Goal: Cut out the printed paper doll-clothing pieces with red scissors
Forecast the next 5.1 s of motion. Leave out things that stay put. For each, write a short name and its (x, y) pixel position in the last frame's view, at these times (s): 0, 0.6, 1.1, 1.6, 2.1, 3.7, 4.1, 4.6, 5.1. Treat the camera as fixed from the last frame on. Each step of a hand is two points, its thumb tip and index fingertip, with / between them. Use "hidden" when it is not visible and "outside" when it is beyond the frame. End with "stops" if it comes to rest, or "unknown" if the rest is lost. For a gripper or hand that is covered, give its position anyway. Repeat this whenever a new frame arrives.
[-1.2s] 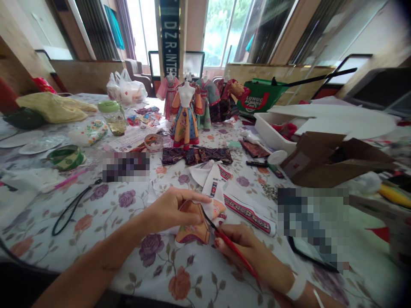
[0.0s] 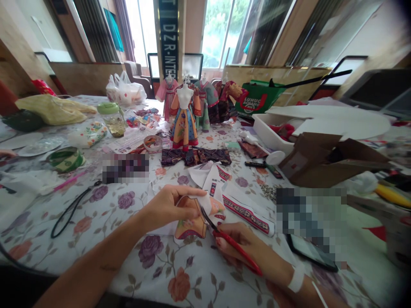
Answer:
red-handled scissors: (226, 238) (227, 238) (226, 239) (226, 240) (226, 241) (241, 209) (228, 221) stops
white sheet printed with orange doll-clothing piece: (193, 221) (193, 222) (195, 226) (194, 226) (194, 227) (203, 221) (193, 208) (194, 209) (194, 205)
left hand: (199, 213)/(205, 195) (200, 217)/(206, 198) (205, 221)/(212, 202) (204, 221)/(211, 202) (203, 222)/(210, 203) (190, 208)/(197, 190) (177, 174)/(172, 164) (186, 204)/(179, 204) (193, 201)/(193, 192)
right hand: (212, 241)/(230, 254) (211, 242)/(230, 254) (210, 240)/(228, 253) (209, 241)/(227, 252) (208, 244)/(229, 253) (223, 206)/(235, 211) (216, 220)/(228, 224) (215, 222)/(227, 224) (214, 223)/(226, 225)

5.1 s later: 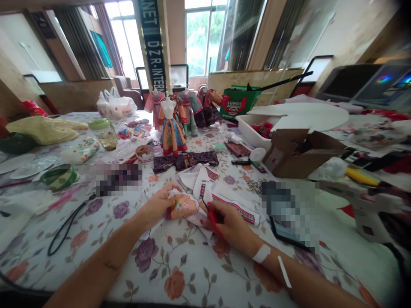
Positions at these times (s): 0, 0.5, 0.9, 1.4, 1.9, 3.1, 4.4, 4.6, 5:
red-handled scissors: (213, 217) (213, 219) (213, 218) (212, 219) (220, 219) (212, 232) stops
white sheet printed with orange doll-clothing piece: (184, 206) (187, 210) (184, 204) (182, 214) (182, 203) (180, 202) stops
left hand: (182, 202)/(183, 194) (187, 195)/(193, 197) (179, 188)/(187, 193) (189, 205)/(193, 206) (184, 198)/(183, 189) (185, 199)/(187, 189) stops
right hand: (204, 220)/(214, 221) (203, 220)/(214, 222) (204, 219)/(213, 222) (200, 222)/(211, 222) (206, 218)/(213, 229) (200, 233)/(215, 245) stops

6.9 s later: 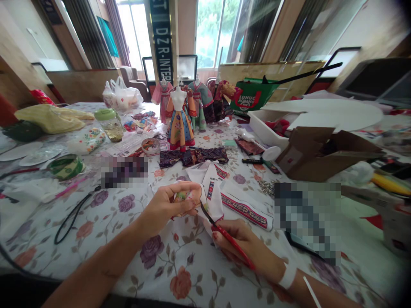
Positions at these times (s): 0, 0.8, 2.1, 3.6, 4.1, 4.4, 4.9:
right hand: (211, 238)/(225, 249) (210, 234)/(226, 249) (209, 237)/(225, 249) (210, 230)/(225, 247) (211, 228)/(224, 248) (211, 228)/(223, 247) (208, 231)/(224, 247)

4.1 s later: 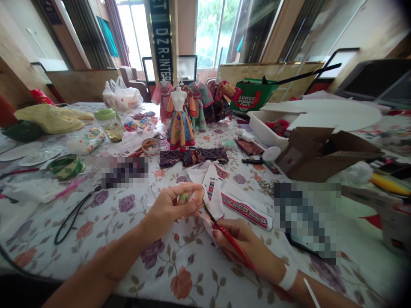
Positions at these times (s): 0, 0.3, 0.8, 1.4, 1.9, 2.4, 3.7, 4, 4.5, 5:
red-handled scissors: (225, 233) (225, 233) (226, 233) (246, 209) (242, 207) (226, 214) (233, 207) (247, 198) (241, 224) (237, 231)
white sheet printed with orange doll-clothing piece: (192, 199) (192, 199) (192, 200) (203, 206) (204, 205) (206, 219) (205, 227) (203, 218) (193, 210) (195, 210)
left hand: (200, 202)/(202, 187) (202, 201)/(203, 187) (201, 201)/(202, 187) (202, 203)/(210, 192) (203, 207)/(207, 186) (203, 205)/(206, 191) (208, 217)/(212, 210) (213, 200)/(210, 194) (200, 193)/(201, 190) (204, 206)/(203, 188)
right hand: (212, 228)/(225, 247) (212, 228)/(224, 247) (209, 231)/(225, 246) (222, 213)/(225, 207) (221, 211)/(229, 207) (215, 221)/(227, 221) (216, 213)/(226, 210) (231, 199)/(233, 204) (229, 231)/(249, 237) (226, 236)/(237, 247)

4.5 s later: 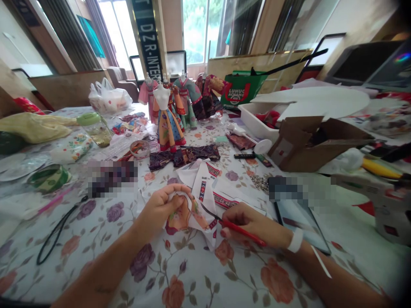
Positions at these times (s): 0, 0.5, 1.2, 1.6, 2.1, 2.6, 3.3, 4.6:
red-handled scissors: (231, 226) (227, 233) (226, 234) (225, 233) (224, 232) (223, 239) (224, 236) (223, 239)
white sheet printed with orange doll-clothing piece: (180, 215) (182, 215) (182, 220) (186, 222) (184, 222) (180, 220) (189, 223) (190, 228)
left hand: (186, 196)/(189, 192) (191, 210)/(191, 190) (190, 205)/(191, 187) (193, 208)/(192, 189) (191, 204)/(188, 187) (190, 202)/(187, 187) (195, 207)/(189, 191) (195, 208)/(189, 194)
right hand: (218, 234)/(240, 238) (214, 241)/(228, 250) (212, 241)/(224, 253) (211, 238)/(222, 253) (210, 238)/(222, 251) (212, 248)/(224, 258) (208, 239)/(220, 252) (206, 238)/(217, 251)

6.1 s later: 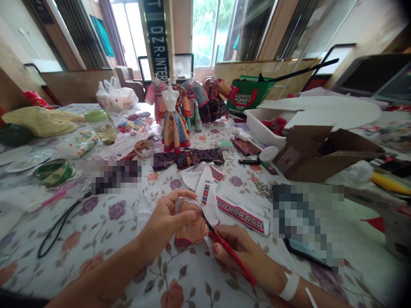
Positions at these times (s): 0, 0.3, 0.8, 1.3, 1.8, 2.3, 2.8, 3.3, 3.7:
white sheet printed with orange doll-clothing piece: (191, 227) (190, 230) (189, 232) (187, 235) stops

